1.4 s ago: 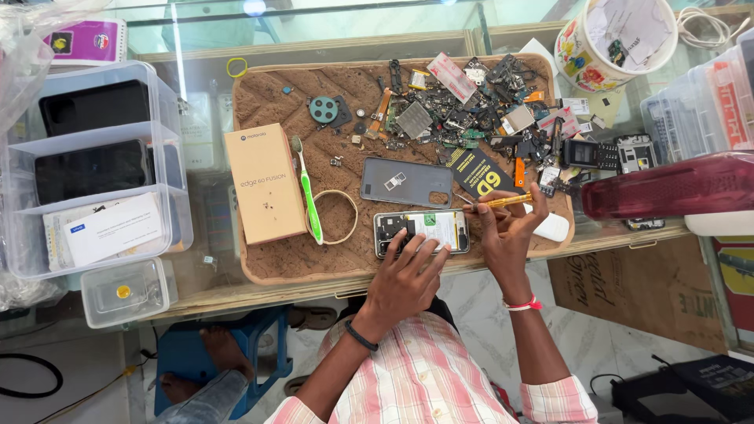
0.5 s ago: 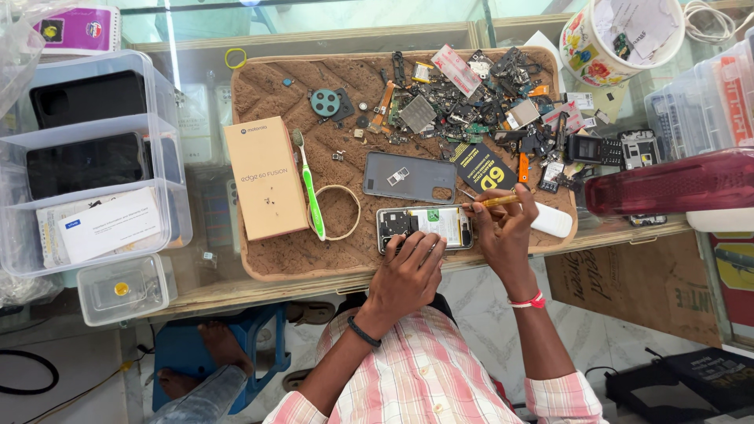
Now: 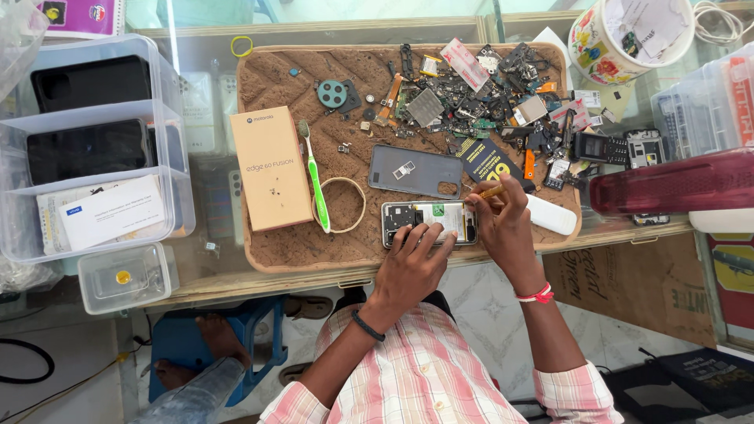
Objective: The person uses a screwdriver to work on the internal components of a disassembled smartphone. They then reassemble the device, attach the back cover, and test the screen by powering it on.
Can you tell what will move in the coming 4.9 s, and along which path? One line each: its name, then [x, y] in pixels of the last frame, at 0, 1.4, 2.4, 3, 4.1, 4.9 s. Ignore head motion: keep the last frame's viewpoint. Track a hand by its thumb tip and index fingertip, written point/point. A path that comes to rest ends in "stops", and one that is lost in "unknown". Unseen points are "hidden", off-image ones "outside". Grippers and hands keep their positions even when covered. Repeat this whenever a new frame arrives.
yellow precision screwdriver: [487, 194] [480, 196] [477, 195] [480, 199] [511, 223] [492, 218]
left hand: [442, 259]/[452, 235] [457, 263]/[466, 235] stops
right hand: [475, 199]/[500, 175] [473, 202]/[481, 175] [477, 204]/[482, 180] [480, 202]/[490, 176] [495, 226]/[533, 209] [482, 224]/[507, 205]

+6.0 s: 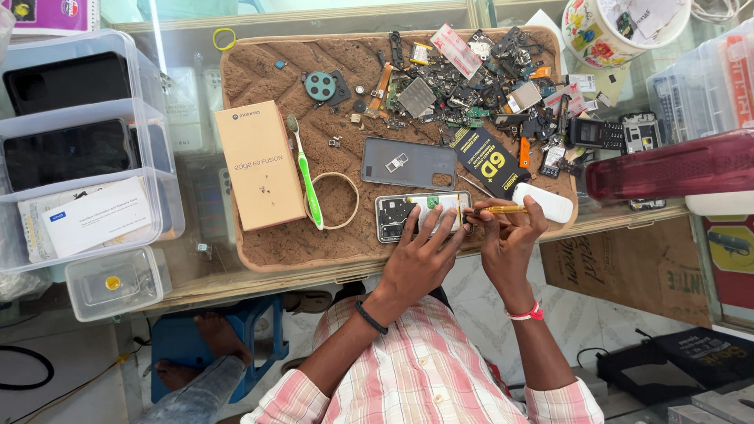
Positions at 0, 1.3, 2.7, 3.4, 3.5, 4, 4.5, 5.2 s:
yellow precision screwdriver: [501, 210] [479, 209] [477, 207] [501, 205] [528, 205] [515, 206] [503, 207] [486, 203]
right hand: [485, 214]/[519, 195] [471, 216]/[491, 192] [478, 217]/[485, 192] [487, 210]/[517, 192] [510, 206]/[550, 190] [498, 206]/[537, 189] [488, 209]/[520, 193] [478, 212]/[494, 191]

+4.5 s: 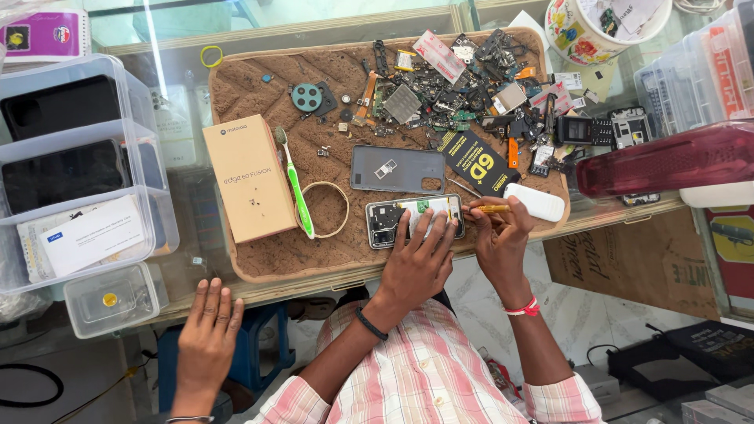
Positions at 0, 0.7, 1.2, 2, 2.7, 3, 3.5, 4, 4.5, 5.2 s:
yellow precision screwdriver: [491, 208] [474, 205] [477, 203] [474, 205] [503, 215] [503, 215] [479, 220] [485, 218] [477, 223] [490, 223]
right hand: [477, 210]/[506, 193] [467, 215]/[480, 193] [473, 214]/[486, 187] [469, 217]/[483, 190] [482, 217]/[523, 198] [483, 218]/[524, 199] [469, 223]/[493, 210] [477, 218]/[501, 201] [476, 224]/[491, 200] [491, 233]/[499, 213]

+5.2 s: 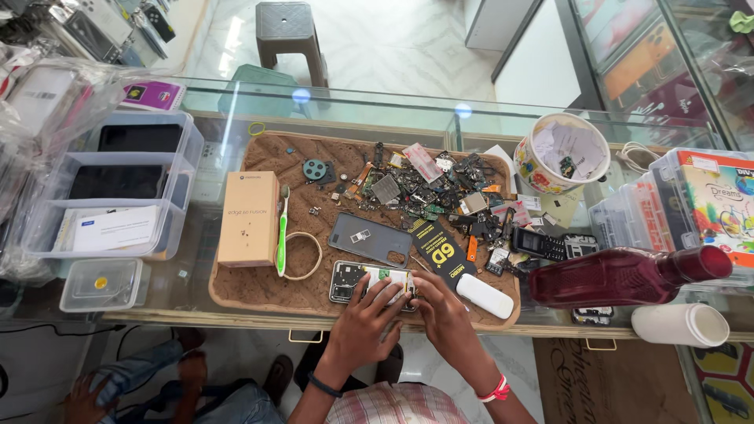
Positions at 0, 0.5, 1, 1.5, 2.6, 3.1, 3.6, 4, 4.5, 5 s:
yellow precision screwdriver: [416, 294] [414, 290] [448, 295] [448, 300] [413, 318] [407, 310] [406, 311] [418, 320] [385, 281] [375, 284]
left hand: [398, 327]/[404, 294] [400, 327]/[405, 295] [399, 331]/[406, 299] [400, 330]/[405, 298] [399, 331]/[402, 300] [398, 331]/[402, 299] [399, 331]/[402, 298] [375, 318]/[369, 282] [331, 292]/[333, 270] [328, 287]/[336, 272]
right hand: [421, 307]/[420, 284] [424, 302]/[423, 277] [432, 303]/[461, 274] [431, 307]/[460, 282] [410, 318]/[415, 295] [413, 319]/[408, 298] [416, 320]/[406, 302] [421, 320]/[421, 302] [374, 293]/[393, 261] [368, 294]/[381, 266]

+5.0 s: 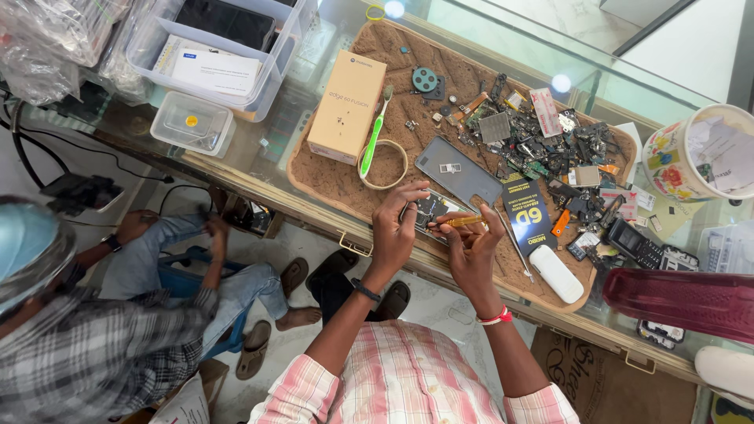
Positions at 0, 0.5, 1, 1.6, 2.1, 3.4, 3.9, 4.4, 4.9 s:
yellow precision screwdriver: [461, 220] [442, 229] [427, 223] [426, 222] [425, 221] [436, 225] [426, 225] [410, 216] [406, 216]
left hand: [412, 204]/[427, 193] [411, 205]/[426, 196] [406, 204]/[419, 194] [396, 206]/[414, 201] [394, 206]/[414, 201] [394, 207]/[411, 204] [393, 209]/[411, 206] [388, 208]/[412, 197] [388, 206]/[415, 192]
right hand: [446, 228]/[477, 204] [431, 232]/[438, 220] [423, 231]/[430, 209] [421, 230]/[433, 206] [414, 222]/[432, 198] [423, 228]/[453, 212] [417, 229]/[437, 216] [400, 220]/[412, 201] [404, 224]/[406, 200]

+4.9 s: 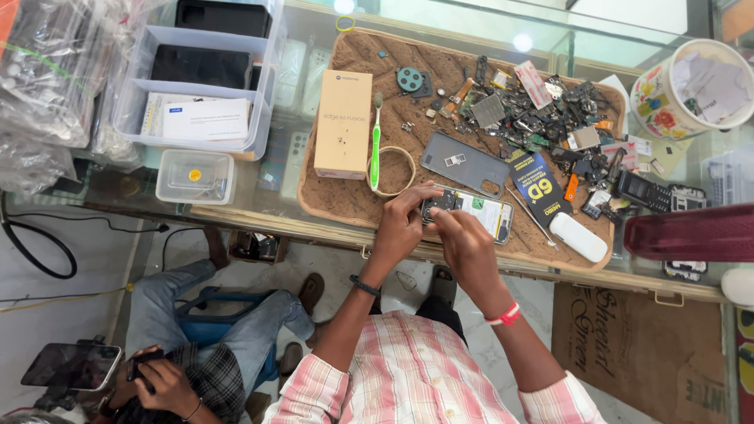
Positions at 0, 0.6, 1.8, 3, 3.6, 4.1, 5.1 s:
yellow precision screwdriver: [438, 218] [443, 212] [449, 215] [477, 208] [461, 206] [451, 207] [443, 199]
right hand: [436, 226]/[437, 204] [437, 223]/[444, 198] [448, 222]/[451, 198] [466, 208]/[494, 192] [457, 211]/[470, 188] [448, 213]/[458, 186] [454, 217]/[452, 186]

